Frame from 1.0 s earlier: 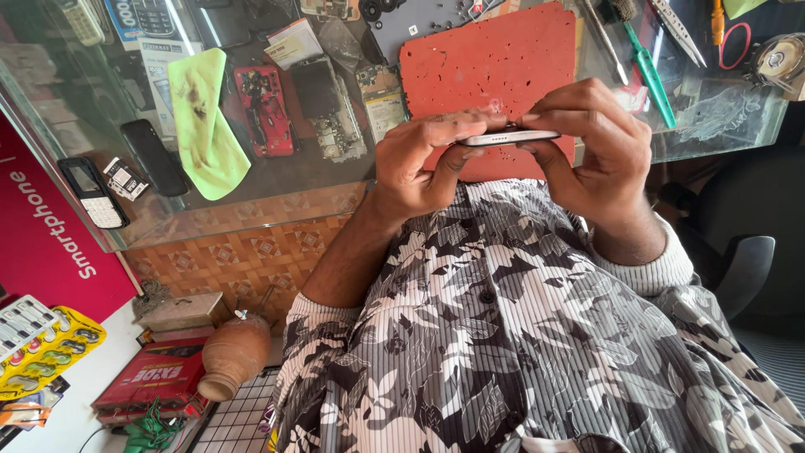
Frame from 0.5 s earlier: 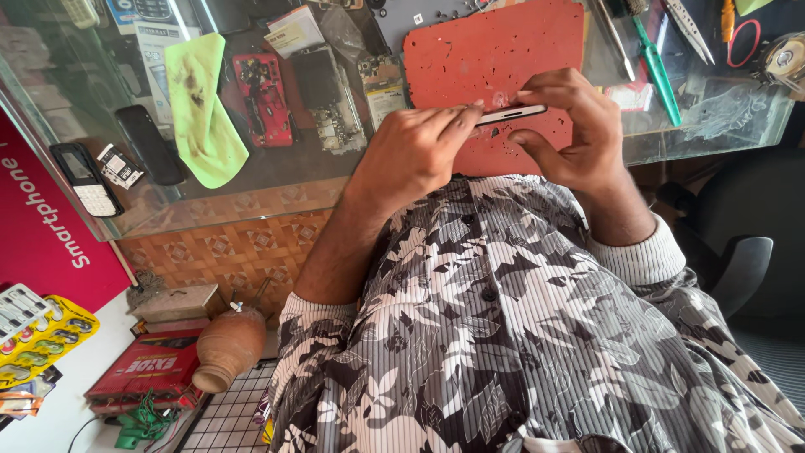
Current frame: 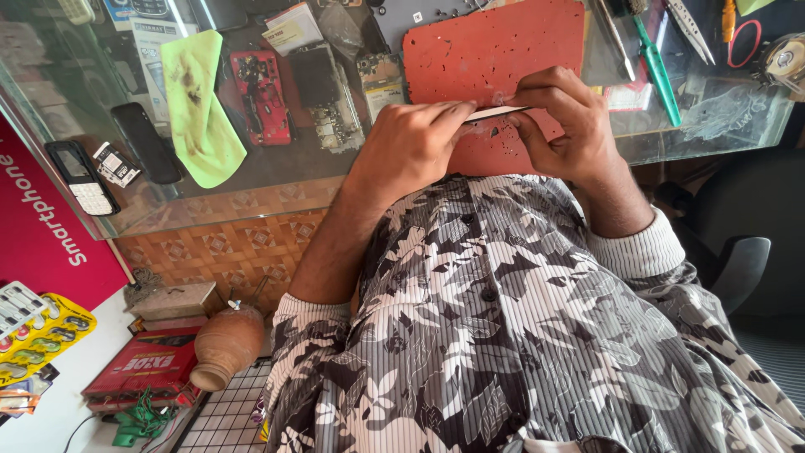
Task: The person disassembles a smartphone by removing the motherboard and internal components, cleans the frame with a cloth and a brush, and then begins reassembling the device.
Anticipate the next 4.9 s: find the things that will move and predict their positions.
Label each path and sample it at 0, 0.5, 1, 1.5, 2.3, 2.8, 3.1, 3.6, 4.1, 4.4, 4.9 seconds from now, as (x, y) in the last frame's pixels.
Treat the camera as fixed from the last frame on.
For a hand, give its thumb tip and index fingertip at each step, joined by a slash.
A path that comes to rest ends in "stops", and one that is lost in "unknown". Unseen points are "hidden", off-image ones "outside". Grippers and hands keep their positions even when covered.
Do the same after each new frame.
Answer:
smartphone with open back: (488, 113) (474, 112) (457, 116) (497, 134) (503, 129) (484, 114) (452, 121) (452, 119) (508, 103) (527, 110) (525, 110)
left hand: (466, 130)/(474, 101) (448, 127)/(460, 100) (431, 132)/(442, 103) (448, 155)/(479, 133) (454, 142)/(475, 106) (448, 116)/(438, 70) (400, 92)/(406, 62) (327, 91)/(399, 66) (451, 138)/(424, 38) (454, 149)/(438, 55) (458, 148)/(438, 59)
right hand: (511, 117)/(513, 100) (498, 113)/(494, 100) (470, 122)/(472, 114) (499, 152)/(511, 138) (553, 127)/(561, 113) (556, 123)/(557, 109) (495, 151)/(500, 128) (465, 183)/(453, 183) (511, 155)/(510, 155) (523, 163)/(520, 162) (524, 166)/(522, 163)

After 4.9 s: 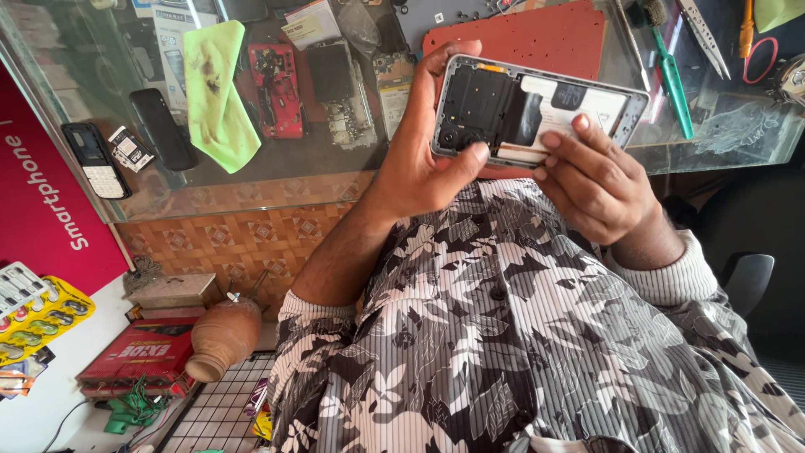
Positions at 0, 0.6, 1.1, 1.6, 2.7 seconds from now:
smartphone with open back: (541, 115) (521, 99) (523, 91) stops
orange screwdriver: (746, 29) (746, 29) (746, 29) (746, 29) (562, 146)
left hand: (476, 148)/(460, 58) (449, 26)/(444, 18) outside outside (487, 143)/(454, 106)
right hand: (539, 168)/(538, 165) (554, 142)/(540, 129) (662, 81)/(660, 91) (767, 77)/(774, 59) (559, 146)/(633, 143)

